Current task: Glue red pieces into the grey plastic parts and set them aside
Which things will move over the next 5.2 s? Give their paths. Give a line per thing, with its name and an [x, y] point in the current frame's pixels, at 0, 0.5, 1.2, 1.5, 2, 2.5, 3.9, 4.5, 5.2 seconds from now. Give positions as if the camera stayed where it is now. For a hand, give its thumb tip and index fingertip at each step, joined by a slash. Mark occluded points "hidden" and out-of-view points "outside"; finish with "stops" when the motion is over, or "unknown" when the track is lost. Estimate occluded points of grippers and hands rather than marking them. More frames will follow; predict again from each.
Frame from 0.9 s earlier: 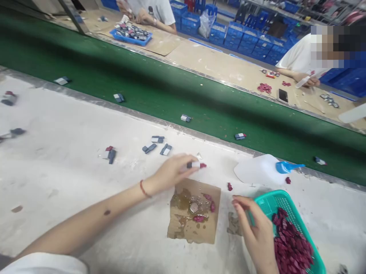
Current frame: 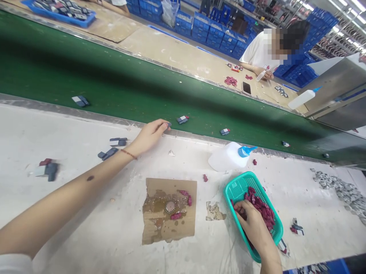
grey plastic part: [168, 126] [154, 176] [128, 191] [125, 190] [131, 202] [134, 203] [177, 125] [157, 122] [157, 122]
grey plastic part: [81, 101] [81, 101] [81, 101] [81, 101] [81, 101] [81, 101] [81, 101] [169, 166] [110, 200]
small red plastic piece: [236, 207] [227, 200] [144, 207] [145, 205] [147, 202] [141, 201] hidden [164, 120] [164, 120]
small red plastic piece: hidden hidden hidden hidden hidden hidden [238, 210] [223, 205] [154, 204]
left hand: [168, 124]/[171, 127] [161, 177]/[163, 179] [154, 188]/[160, 179] [155, 196]/[160, 180] [160, 202]/[166, 199] [163, 206]/[169, 202] [177, 127]/[182, 127] [176, 167]/[177, 161] [157, 199]/[155, 191]
right hand: [234, 207]/[233, 211] [236, 191]/[231, 196] [166, 200]/[169, 209] [166, 202]/[169, 212] [177, 192]/[179, 203] [171, 194]/[174, 205] [239, 211]/[234, 208] [225, 203]/[221, 201] [167, 200]/[174, 214]

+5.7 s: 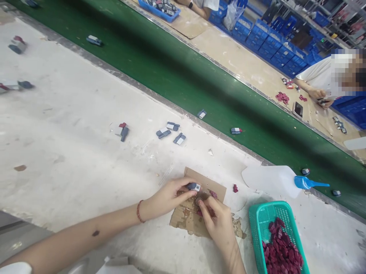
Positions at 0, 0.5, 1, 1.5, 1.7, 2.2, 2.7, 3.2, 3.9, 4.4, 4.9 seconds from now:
grey plastic part: [194, 186] [196, 197] [194, 197] [197, 203] [202, 204] [222, 135] [249, 142] stops
grey plastic part: [202, 114] [202, 114] [202, 114] [202, 114] [202, 114] [202, 114] [258, 150] [266, 151] [202, 174] [195, 174] [197, 178]
small red plastic piece: [200, 202] [211, 201] [207, 202] [206, 205] [211, 209] [236, 138] [254, 144] stops
small red plastic piece: hidden hidden hidden hidden hidden hidden [286, 250] [270, 234] [205, 204] [200, 201] [203, 201]
left hand: [196, 192]/[199, 191] [197, 199]/[201, 198] [199, 202]/[195, 202] [198, 205]/[198, 207] [197, 205]/[200, 206] [210, 134]/[213, 130] [244, 147]/[247, 142] [253, 148]/[253, 150] [203, 175]/[200, 180] [201, 183]/[199, 173] [196, 183]/[204, 171]
right hand: [200, 200]/[204, 216] [214, 196]/[214, 207] [210, 202]/[208, 205] [202, 207]/[200, 213] [209, 211]/[204, 210] [264, 246]/[259, 243] [285, 249]/[277, 238] [269, 228]/[257, 222] [204, 202]/[204, 212] [202, 201]/[202, 212] [204, 199]/[204, 209]

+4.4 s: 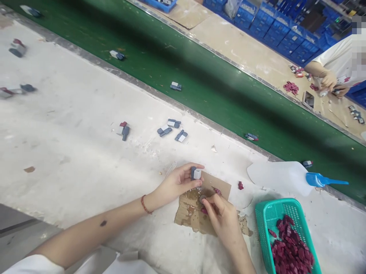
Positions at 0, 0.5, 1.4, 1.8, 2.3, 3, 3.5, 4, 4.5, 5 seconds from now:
grey plastic part: [196, 174] [198, 178] [209, 196] [213, 201] [237, 168] [241, 123] [252, 133] stops
grey plastic part: [117, 55] [117, 55] [117, 55] [117, 55] [117, 55] [117, 55] [117, 55] [206, 104] [227, 177] [207, 182]
small red plastic piece: [204, 199] [208, 200] [217, 198] [222, 202] [235, 166] [248, 149] [257, 138] stops
small red plastic piece: hidden hidden hidden hidden hidden hidden hidden [270, 235] [265, 222] [204, 200]
left hand: [205, 182]/[203, 170] [199, 182]/[207, 169] [204, 201]/[214, 190] [203, 203]/[217, 188] [216, 164]/[221, 156] [230, 124]/[232, 121] [203, 128]/[204, 124] [199, 104]/[200, 103] [215, 174]/[210, 168] [205, 190]/[206, 176]
right hand: [206, 199]/[206, 210] [208, 197]/[208, 208] [216, 194]/[214, 203] [215, 196]/[212, 204] [251, 208]/[243, 201] [267, 232]/[260, 226] [266, 229]/[258, 226] [269, 235]/[262, 230] [267, 221]/[256, 214] [206, 202]/[203, 209]

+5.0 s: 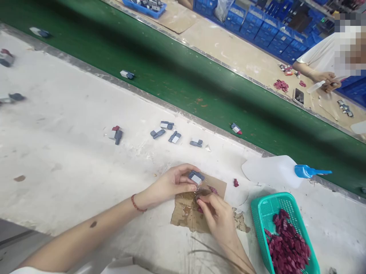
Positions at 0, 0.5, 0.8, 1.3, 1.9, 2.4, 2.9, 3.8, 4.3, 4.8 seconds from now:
grey plastic part: [196, 177] [194, 178] [197, 183] [201, 190] [202, 192] [205, 195] [226, 167] [230, 117] stops
grey plastic part: [127, 75] [127, 75] [127, 75] [127, 75] [127, 75] [127, 75] [127, 75] [213, 119] [196, 174] [190, 178]
small red plastic piece: [198, 199] [198, 197] [202, 199] [209, 194] [206, 193] [209, 193] [228, 164] [225, 114] stops
small red plastic piece: hidden hidden hidden hidden hidden hidden hidden [285, 233] [209, 201] [199, 200]
left hand: [198, 188]/[200, 174] [197, 179]/[200, 183] [197, 188]/[202, 187] [198, 195]/[204, 194] [199, 197]/[205, 196] [207, 202]/[203, 204] [216, 167]/[211, 166] [203, 115]/[205, 119] [197, 179]/[196, 175] [196, 189]/[197, 175]
right hand: [201, 200]/[198, 208] [202, 197]/[200, 208] [204, 198]/[203, 207] [213, 192]/[210, 196] [208, 192]/[204, 196] [199, 201]/[204, 181] [226, 207]/[231, 190] [285, 235]/[272, 226] [208, 201]/[206, 204] [201, 202]/[196, 207]

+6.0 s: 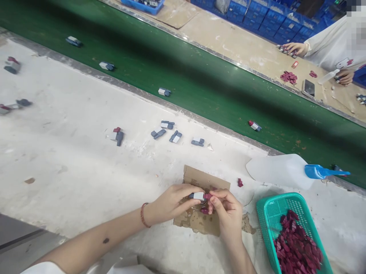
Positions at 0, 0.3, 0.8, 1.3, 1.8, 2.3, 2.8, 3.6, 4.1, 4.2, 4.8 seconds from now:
grey plastic part: [197, 196] [197, 197] [204, 198] [225, 117] [237, 128] stops
grey plastic part: [164, 92] [164, 92] [164, 92] [164, 92] [202, 108] [212, 167] [196, 187] [192, 188] [196, 200] stops
small red plastic piece: [207, 196] [205, 197] [213, 199] [234, 119] [243, 128] stops
small red plastic piece: hidden hidden hidden hidden [293, 225] [278, 221] [205, 203] [200, 203] [212, 201] [209, 202] [203, 203]
left hand: [200, 199]/[205, 197] [199, 200]/[205, 198] [207, 200]/[211, 195] [214, 117]/[213, 116] [197, 109]/[199, 107] [205, 164]/[203, 156] [201, 186]/[198, 175] [201, 189]/[200, 187] [202, 202]/[202, 206] [202, 204]/[201, 208] [203, 207]/[198, 210]
right hand: [211, 195]/[208, 195] [207, 197]/[203, 199] [215, 198]/[210, 197] [285, 230]/[278, 220] [288, 226]/[280, 221] [278, 219]/[268, 215] [207, 202]/[203, 207] [205, 202]/[202, 209] [219, 200]/[215, 203] [217, 200]/[213, 203] [208, 206]/[203, 210]

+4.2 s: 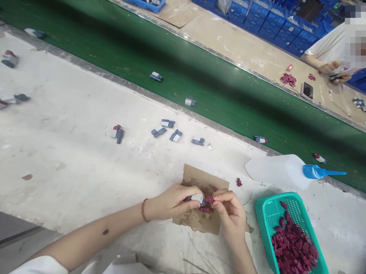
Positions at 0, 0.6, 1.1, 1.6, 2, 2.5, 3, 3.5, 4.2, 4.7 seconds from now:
grey plastic part: [196, 199] [196, 200] [204, 200] [219, 116] [229, 110] stops
grey plastic part: [190, 102] [190, 102] [190, 102] [190, 102] [232, 125] [240, 130] [224, 146] stops
grey plastic part: [156, 76] [156, 76] [156, 76] [156, 76] [156, 76] [156, 76] [221, 104] [215, 119] [197, 182] [200, 194]
small red plastic piece: [209, 200] [203, 201] [212, 201] [236, 119] [256, 115] stops
small red plastic piece: hidden hidden hidden hidden [281, 235] [289, 225] [224, 209] [203, 200] [208, 197] [210, 199]
left hand: [202, 203]/[200, 207] [202, 206]/[197, 209] [208, 206]/[203, 205] [208, 115]/[206, 115] [225, 126]/[228, 124] [237, 132]/[235, 129] [214, 111]/[220, 108] [209, 115]/[214, 122] [202, 184]/[200, 176] [203, 193]/[197, 187]
right hand: [216, 199]/[212, 202] [207, 204]/[202, 209] [211, 201]/[206, 202] [284, 231]/[276, 222] [280, 234]/[273, 229] [292, 229]/[286, 222] [228, 210]/[223, 216] [206, 200]/[202, 209] [210, 194]/[207, 203] [217, 196]/[212, 200]

